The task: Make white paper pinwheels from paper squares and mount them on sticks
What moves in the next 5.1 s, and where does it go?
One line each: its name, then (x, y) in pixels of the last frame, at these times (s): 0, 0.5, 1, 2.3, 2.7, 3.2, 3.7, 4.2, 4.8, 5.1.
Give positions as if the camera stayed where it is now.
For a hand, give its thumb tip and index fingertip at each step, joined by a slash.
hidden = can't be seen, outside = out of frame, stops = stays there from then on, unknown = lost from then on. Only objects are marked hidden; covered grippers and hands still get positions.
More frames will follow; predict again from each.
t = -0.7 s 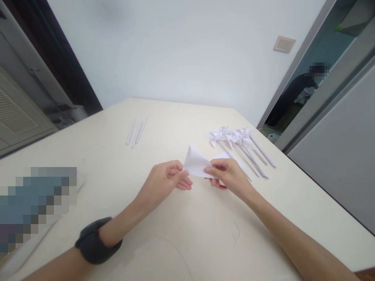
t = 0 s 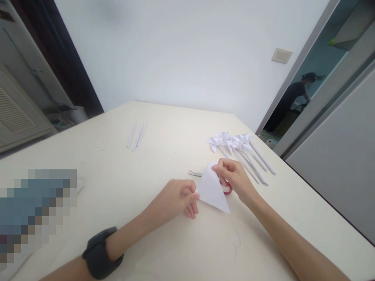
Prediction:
folded white paper square: (211, 190) (210, 200) (209, 194) (190, 172) (205, 176) (204, 190) (201, 195) (200, 192) (205, 191) (205, 192)
left hand: (201, 194)/(194, 199) (199, 200)/(190, 206) (199, 198)/(191, 205) (179, 163)/(177, 165) (195, 195)/(197, 191) (201, 186)/(201, 201) (200, 180)/(211, 194) (202, 182)/(211, 195) (196, 188)/(195, 206) (196, 187)/(190, 205)
right hand: (213, 166)/(220, 175) (219, 159)/(217, 170) (209, 172)/(216, 184) (214, 172)/(215, 182) (217, 169)/(218, 176) (204, 180)/(209, 171) (210, 180)/(199, 183) (215, 183)/(198, 181) (205, 180)/(206, 185) (204, 179)/(208, 188)

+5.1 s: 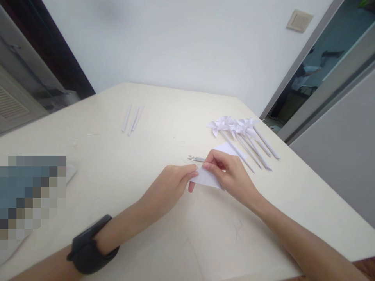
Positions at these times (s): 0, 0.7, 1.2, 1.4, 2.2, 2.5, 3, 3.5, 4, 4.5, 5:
folded white paper square: (205, 177) (195, 155) (178, 147) (165, 136) (175, 144) (176, 143) (177, 145) (178, 148) (176, 154) (175, 157) (178, 154)
red-handled scissors: (203, 160) (211, 157) (215, 155) (227, 143) (207, 172) (207, 170) (208, 171) (208, 173) (207, 176) (205, 178) (207, 175)
left hand: (195, 172)/(189, 190) (192, 157)/(193, 164) (178, 147)/(179, 146) (171, 143)/(169, 142) (181, 148)/(184, 144) (181, 147)/(184, 144) (184, 150)/(185, 146) (185, 154)/(187, 146) (177, 149)/(185, 153) (176, 152)/(179, 164) (175, 145)/(168, 166)
right hand: (205, 164)/(209, 173) (207, 156)/(205, 175) (217, 160)/(219, 159) (222, 148)/(221, 158) (213, 158)/(205, 195) (216, 155)/(208, 193) (215, 157)/(216, 197) (215, 158)/(218, 199) (213, 161)/(221, 203) (212, 164)/(220, 205) (215, 161)/(217, 202)

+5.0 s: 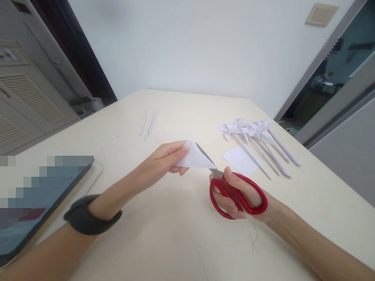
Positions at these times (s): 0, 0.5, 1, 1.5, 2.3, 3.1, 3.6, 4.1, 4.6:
folded white paper square: (194, 158) (194, 159) (193, 160) (193, 162) (192, 143) (199, 160) (210, 164) (198, 154) (188, 143)
red-handled scissors: (222, 180) (222, 180) (222, 181) (222, 183) (231, 164) (229, 164) (233, 161) (233, 164) (241, 172)
left hand: (191, 148)/(184, 169) (192, 148)/(184, 165) (191, 149)/(184, 164) (193, 151)/(185, 168) (191, 146)/(191, 151) (205, 165)/(197, 132) (199, 164)/(214, 162) (195, 147)/(197, 151) (183, 138)/(188, 139)
right hand: (230, 166)/(233, 208) (226, 168)/(235, 211) (224, 170)/(237, 212) (225, 168)/(238, 213) (232, 155)/(236, 189) (215, 175)/(223, 169) (222, 171)/(224, 169) (237, 156)/(227, 182) (246, 161)/(242, 195)

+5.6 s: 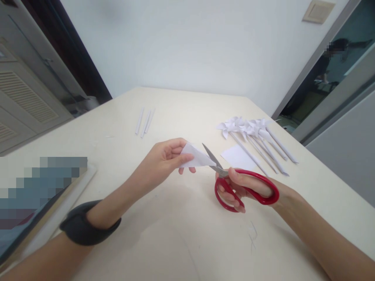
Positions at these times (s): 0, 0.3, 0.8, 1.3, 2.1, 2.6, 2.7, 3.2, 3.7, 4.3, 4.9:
folded white paper square: (195, 157) (194, 157) (193, 156) (193, 158) (191, 161) (191, 157) (188, 153) (179, 140) (185, 150) (188, 154) (186, 154)
red-handled scissors: (229, 177) (227, 176) (227, 177) (225, 179) (222, 182) (222, 181) (223, 181) (227, 180) (225, 182) stops
left hand: (195, 155)/(197, 158) (195, 155)/(197, 159) (193, 153)/(194, 160) (194, 156)/(197, 163) (192, 160)/(197, 163) (192, 156)/(194, 160) (190, 152)/(190, 157) (178, 140)/(179, 139) (184, 149)/(185, 150) (186, 155)/(188, 156) (185, 154)/(186, 159)
right hand: (235, 167)/(234, 204) (239, 162)/(237, 203) (237, 163)/(245, 203) (231, 167)/(246, 207) (224, 170)/(239, 209) (221, 170)/(243, 211) (222, 171)/(244, 209) (246, 189)/(235, 203) (241, 181)/(238, 211) (243, 180)/(236, 210) (229, 174)/(231, 206)

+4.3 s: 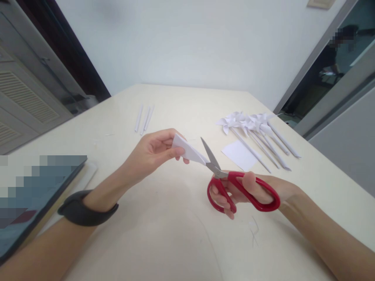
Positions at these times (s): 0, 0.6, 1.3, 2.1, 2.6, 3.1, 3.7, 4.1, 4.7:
folded white paper square: (188, 150) (186, 150) (187, 152) (185, 155) (187, 156) (191, 158) (192, 157) (191, 154) (195, 161)
red-handled scissors: (226, 178) (223, 177) (222, 181) (225, 180) (223, 178) (221, 178) (222, 177) (222, 179) (223, 168)
left hand: (185, 151)/(188, 152) (184, 150)/(186, 155) (185, 153)/(187, 159) (183, 157)/(187, 163) (186, 154)/(192, 164) (187, 150)/(194, 168) (189, 150)/(201, 164) (185, 143)/(194, 158) (195, 148)/(204, 152)
right hand: (245, 175)/(237, 205) (230, 169)/(233, 202) (224, 170)/(236, 211) (228, 167)/(245, 208) (228, 171)/(239, 204) (221, 177)/(239, 202) (217, 178)/(237, 207) (221, 177)/(239, 204) (225, 172)/(224, 173)

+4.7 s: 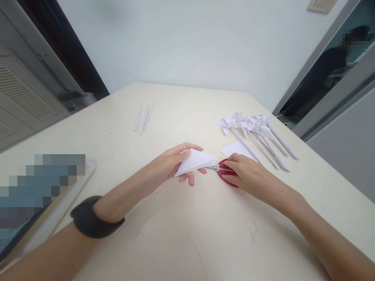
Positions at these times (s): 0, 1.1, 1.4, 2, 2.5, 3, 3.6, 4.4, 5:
folded white paper square: (195, 162) (210, 172) (208, 182) (209, 189) (209, 175) (213, 163) stops
red-handled scissors: (222, 169) (233, 178) stops
right hand: (225, 172)/(223, 173) (220, 169)/(222, 175) (220, 175)/(228, 178) (222, 176)/(234, 183) (219, 169)/(234, 176) (223, 157)/(232, 167) (226, 164)/(231, 161) (223, 165)/(226, 156) (232, 163)/(228, 168)

